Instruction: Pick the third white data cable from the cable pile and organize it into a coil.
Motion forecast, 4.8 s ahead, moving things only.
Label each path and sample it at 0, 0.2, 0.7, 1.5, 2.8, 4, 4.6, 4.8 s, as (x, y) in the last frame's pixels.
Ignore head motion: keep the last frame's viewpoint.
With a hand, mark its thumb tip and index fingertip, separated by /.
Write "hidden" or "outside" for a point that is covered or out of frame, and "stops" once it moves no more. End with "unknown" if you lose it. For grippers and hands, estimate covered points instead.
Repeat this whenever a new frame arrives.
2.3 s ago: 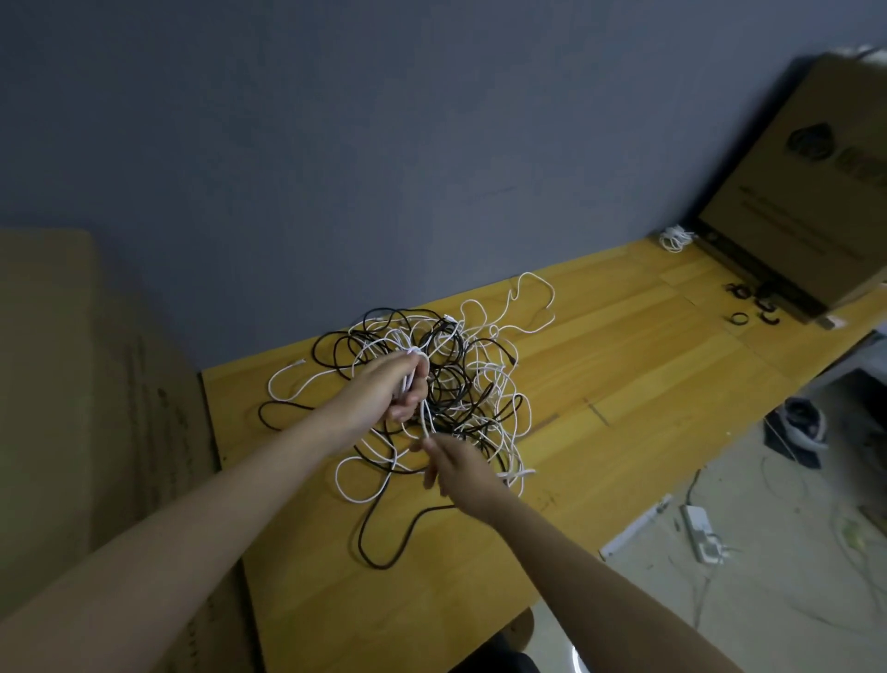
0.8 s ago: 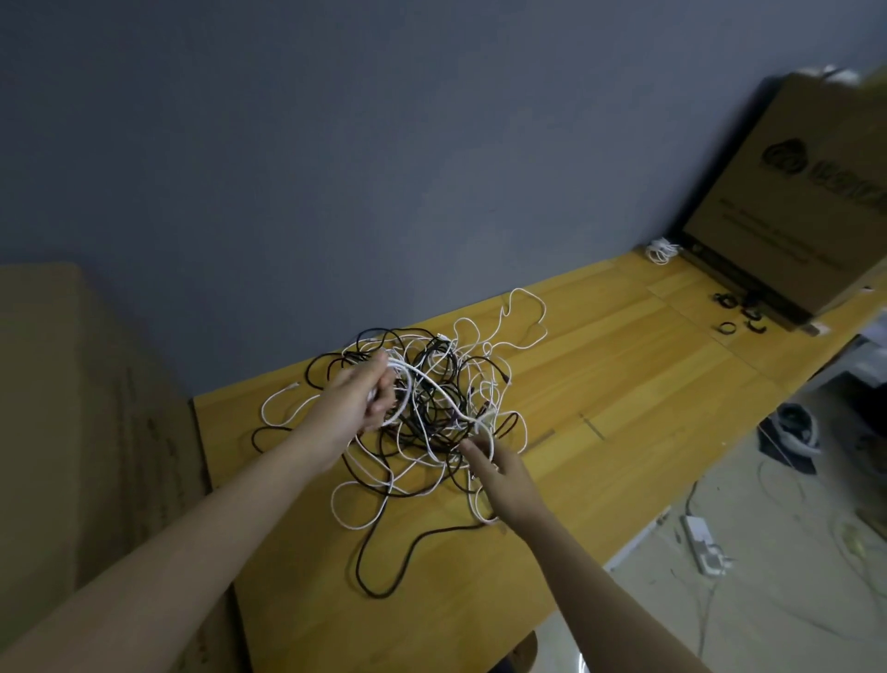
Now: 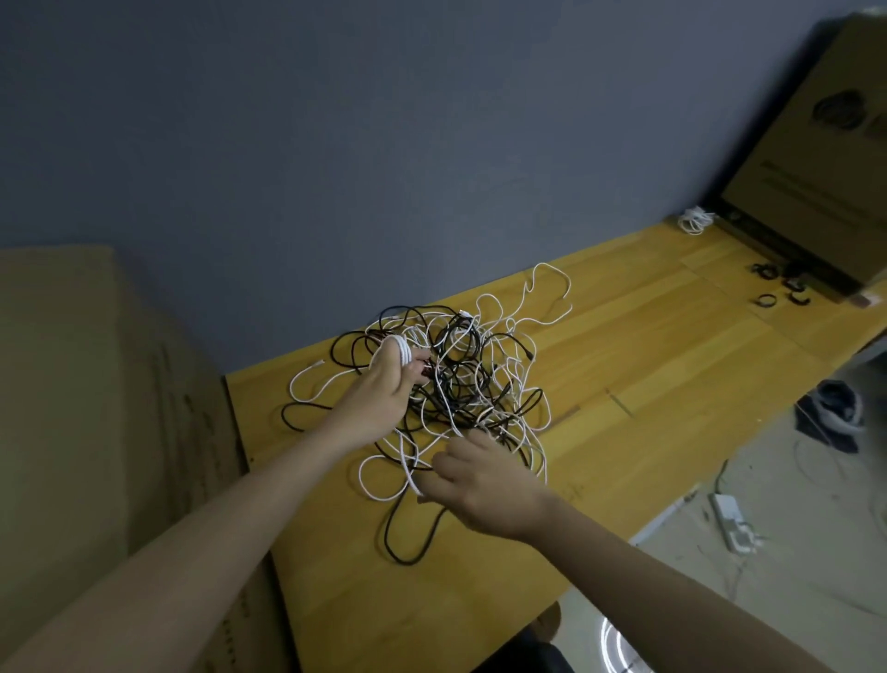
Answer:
white data cable: (402, 355) (416, 374) (433, 378) (433, 358) (452, 379) (404, 333) (406, 321) (370, 314)
left hand: (418, 359)/(417, 362) (427, 372)/(415, 392) (466, 396)/(446, 409) (422, 320)/(418, 359) (440, 350)/(441, 371) (379, 308)/(392, 328) (374, 297)/(387, 316) (372, 308)/(382, 313)
right hand: (420, 489)/(426, 479) (490, 394)/(492, 397) (536, 339)/(534, 335) (461, 416)/(455, 424) (450, 376)/(436, 384) (555, 268)/(528, 284) (465, 404)/(452, 401) (444, 470)/(431, 460)

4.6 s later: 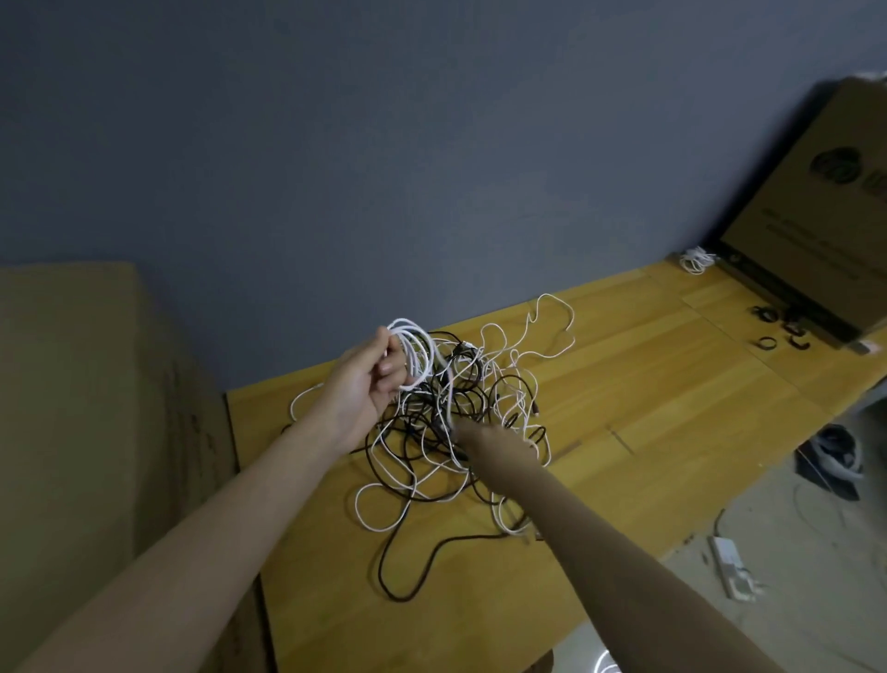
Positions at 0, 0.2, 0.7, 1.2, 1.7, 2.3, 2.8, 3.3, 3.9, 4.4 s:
white data cable: (414, 352) (380, 344) (450, 408) (418, 372) (444, 427) (417, 377) (438, 397) (388, 358) (426, 386) (419, 376)
left hand: (386, 330)/(398, 349) (383, 340)/(392, 345) (446, 356)/(457, 425) (430, 378)/(433, 388) (473, 434)/(435, 449) (436, 372)/(403, 397) (425, 347)/(400, 404) (410, 359)/(413, 364) (417, 351)/(404, 396) (409, 347)/(394, 390)
right hand: (468, 437)/(455, 434) (444, 505)/(431, 494) (478, 334)/(483, 341) (414, 493)/(417, 480) (547, 418)/(542, 416) (572, 299)/(554, 292) (499, 389)/(499, 410) (416, 484)/(424, 479) (518, 424)/(527, 444) (535, 319)/(525, 338)

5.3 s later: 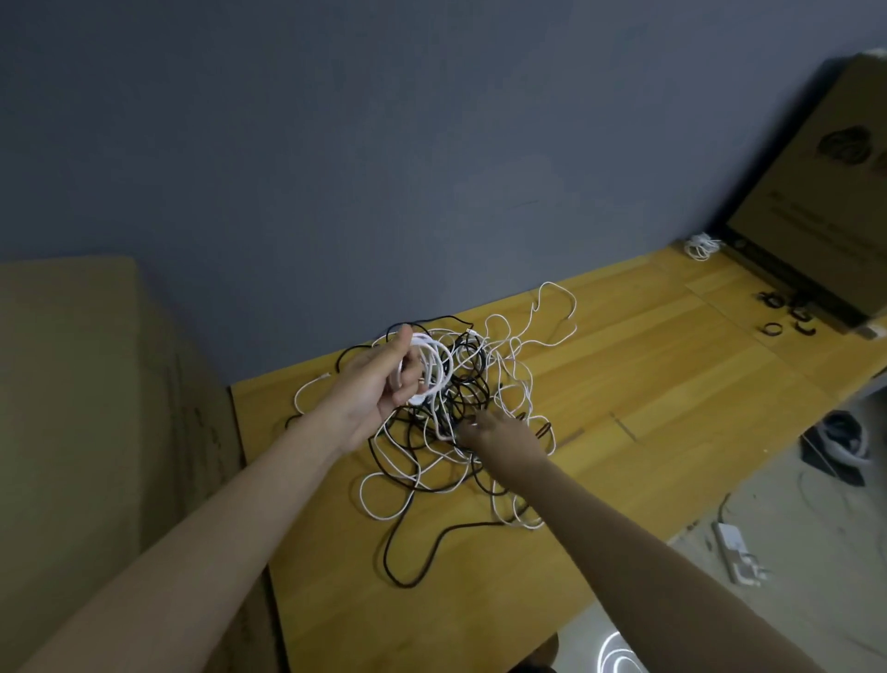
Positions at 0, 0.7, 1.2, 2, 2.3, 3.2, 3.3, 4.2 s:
white data cable: (425, 366) (447, 401) (415, 359) (434, 381) (428, 374) (450, 374) (450, 378) (449, 384)
left hand: (411, 329)/(416, 363) (447, 360)/(457, 409) (409, 335)/(434, 362) (428, 341)/(426, 383) (429, 352)/(422, 379) (447, 355)/(447, 396) (445, 364)/(451, 386) (440, 358)/(434, 370)
right hand: (472, 445)/(456, 428) (461, 342)/(472, 345) (433, 479)/(434, 463) (469, 397)/(469, 397) (425, 458)/(438, 449) (455, 375)/(435, 384) (460, 370)/(447, 374) (463, 388)/(442, 363)

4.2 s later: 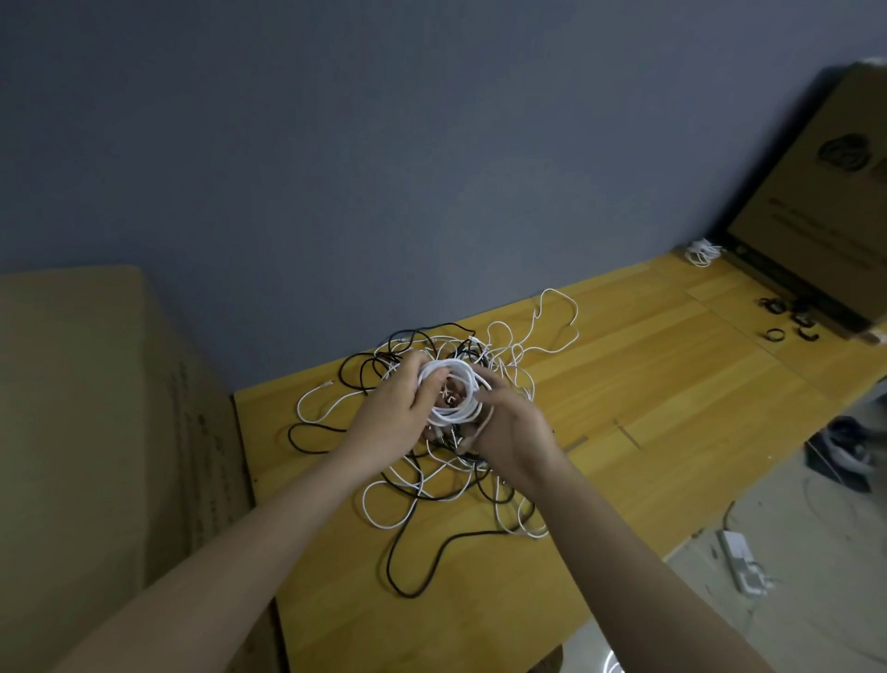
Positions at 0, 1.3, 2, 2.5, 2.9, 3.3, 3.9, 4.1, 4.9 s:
white data cable: (452, 391) (455, 386) (453, 371) (452, 418) (453, 400) (441, 399) (427, 399) (418, 395) (578, 425)
left hand: (444, 365)/(438, 378) (457, 378)/(466, 376) (452, 373)/(455, 375) (461, 393)/(459, 388) (458, 371)/(457, 384) (441, 365)/(443, 378) (428, 368)/(413, 376) (421, 366)/(418, 374) (528, 388)/(524, 392)
right hand: (466, 396)/(445, 370) (482, 339)/(463, 338) (462, 374)/(442, 370) (450, 403)/(447, 351) (458, 385)/(464, 379) (442, 389)/(448, 397) (424, 397)/(432, 399) (426, 387)/(429, 390) (590, 418)/(596, 422)

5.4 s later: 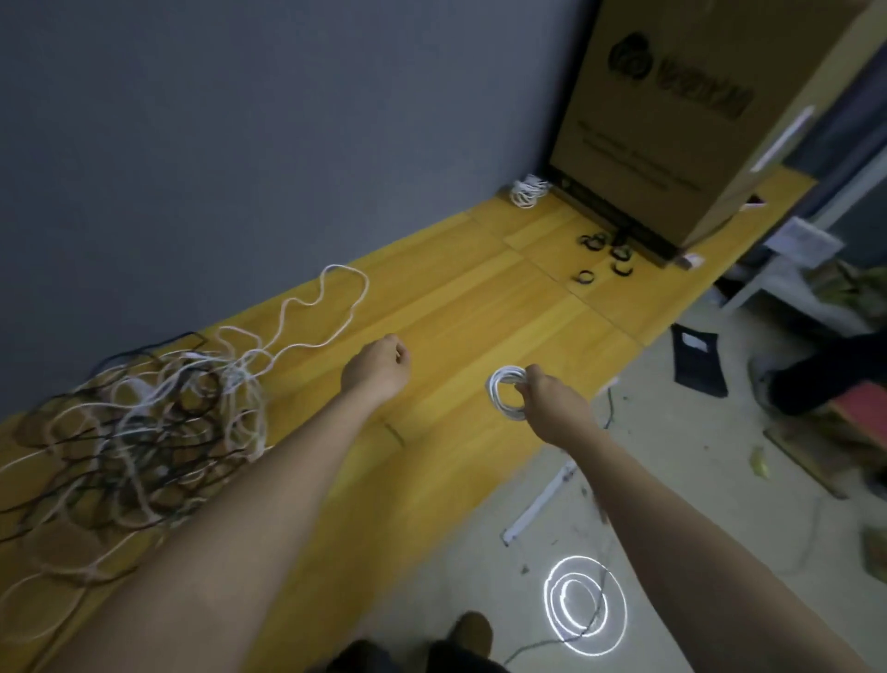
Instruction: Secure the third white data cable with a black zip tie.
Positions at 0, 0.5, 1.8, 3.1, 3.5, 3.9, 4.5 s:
white data cable: (510, 391) (631, 299) (619, 241) (610, 187) (606, 210) (599, 218) (590, 212)
black cable tie: (585, 240) (585, 240) (578, 237) (575, 180) (578, 184) (587, 183) (586, 208)
left hand: (403, 349)/(403, 356) (566, 259)/(566, 265) (570, 233)/(573, 238) (573, 188)/(585, 181) (584, 184)/(587, 190) (594, 185)/(596, 192) (585, 203)/(590, 193)
right hand: (523, 382)/(532, 387) (641, 293)/(647, 300) (625, 232)/(622, 234) (608, 182)/(598, 168) (603, 201)/(595, 202) (598, 207)/(590, 214) (589, 203)/(585, 210)

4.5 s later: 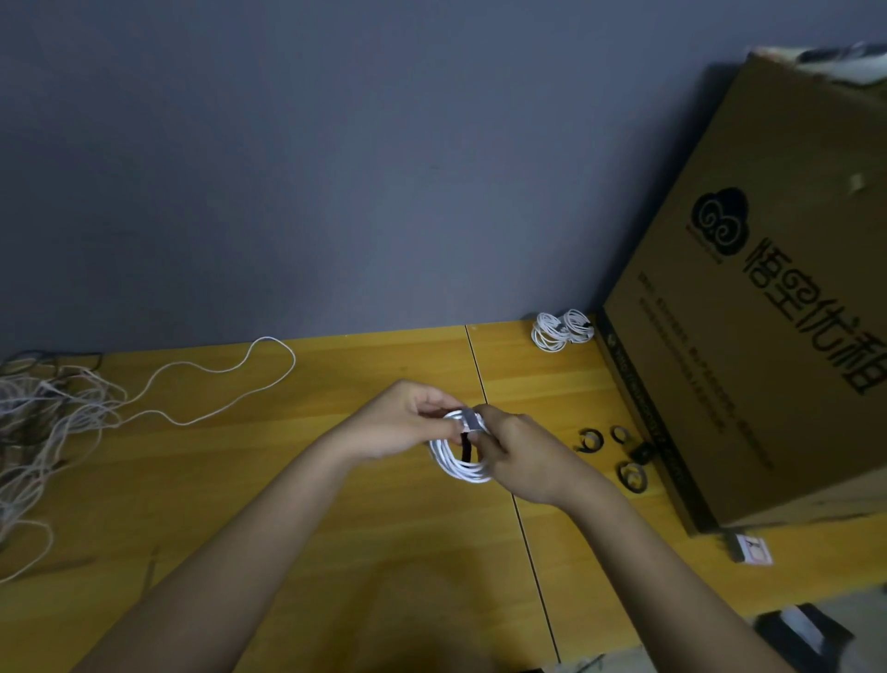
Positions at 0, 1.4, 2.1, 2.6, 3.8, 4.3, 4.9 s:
white data cable: (462, 445) (467, 426) (471, 425) (480, 426) (491, 418) (478, 418) (521, 364)
black cable tie: (467, 434) (480, 416) (485, 394) (492, 407) (505, 390) (500, 395) (537, 339)
left hand: (459, 429)/(474, 418) (475, 400)/(488, 393) (478, 396)/(492, 396) (488, 391)/(501, 383) (497, 382)/(492, 354) (492, 387)/(474, 376) (520, 349)/(519, 359)
right hand: (470, 431)/(464, 436) (491, 412)/(481, 390) (482, 437)/(487, 425) (497, 419)/(481, 396) (531, 377)/(517, 367) (487, 405)/(476, 397) (530, 358)/(525, 348)

